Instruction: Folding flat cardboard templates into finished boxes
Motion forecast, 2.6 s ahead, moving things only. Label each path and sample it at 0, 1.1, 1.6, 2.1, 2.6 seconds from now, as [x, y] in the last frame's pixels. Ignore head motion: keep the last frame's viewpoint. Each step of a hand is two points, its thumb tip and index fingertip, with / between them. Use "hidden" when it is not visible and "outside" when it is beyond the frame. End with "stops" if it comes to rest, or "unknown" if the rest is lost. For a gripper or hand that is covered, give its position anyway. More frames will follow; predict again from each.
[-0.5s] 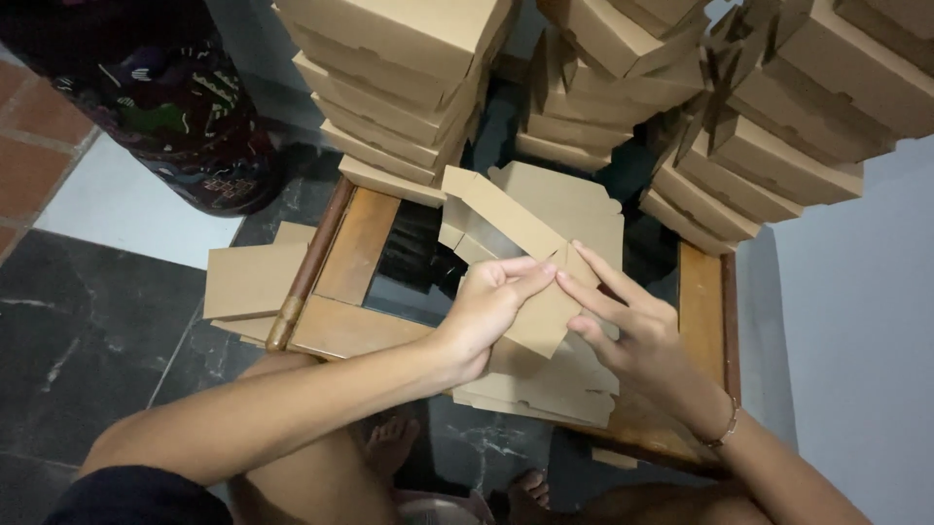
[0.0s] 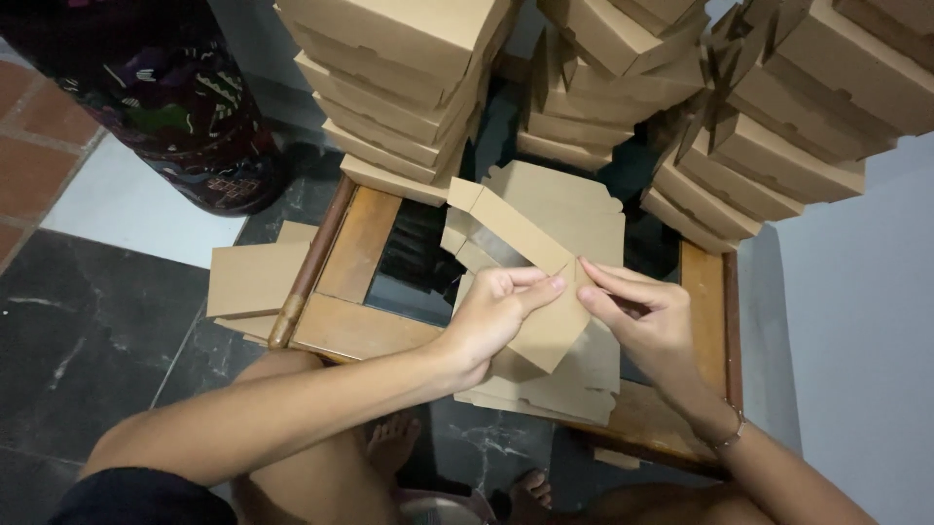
brown cardboard box template: [525, 277] [575, 273] [589, 274] [563, 275] [541, 267]
left hand: [559, 278]/[569, 290] [561, 359]/[548, 366] [535, 283]/[541, 278] [565, 282]/[570, 256] [568, 280]/[587, 243]
right hand: [581, 297]/[587, 265] [713, 247]/[646, 220] [651, 257]/[641, 211] [615, 278]/[625, 234] [594, 287]/[605, 231]

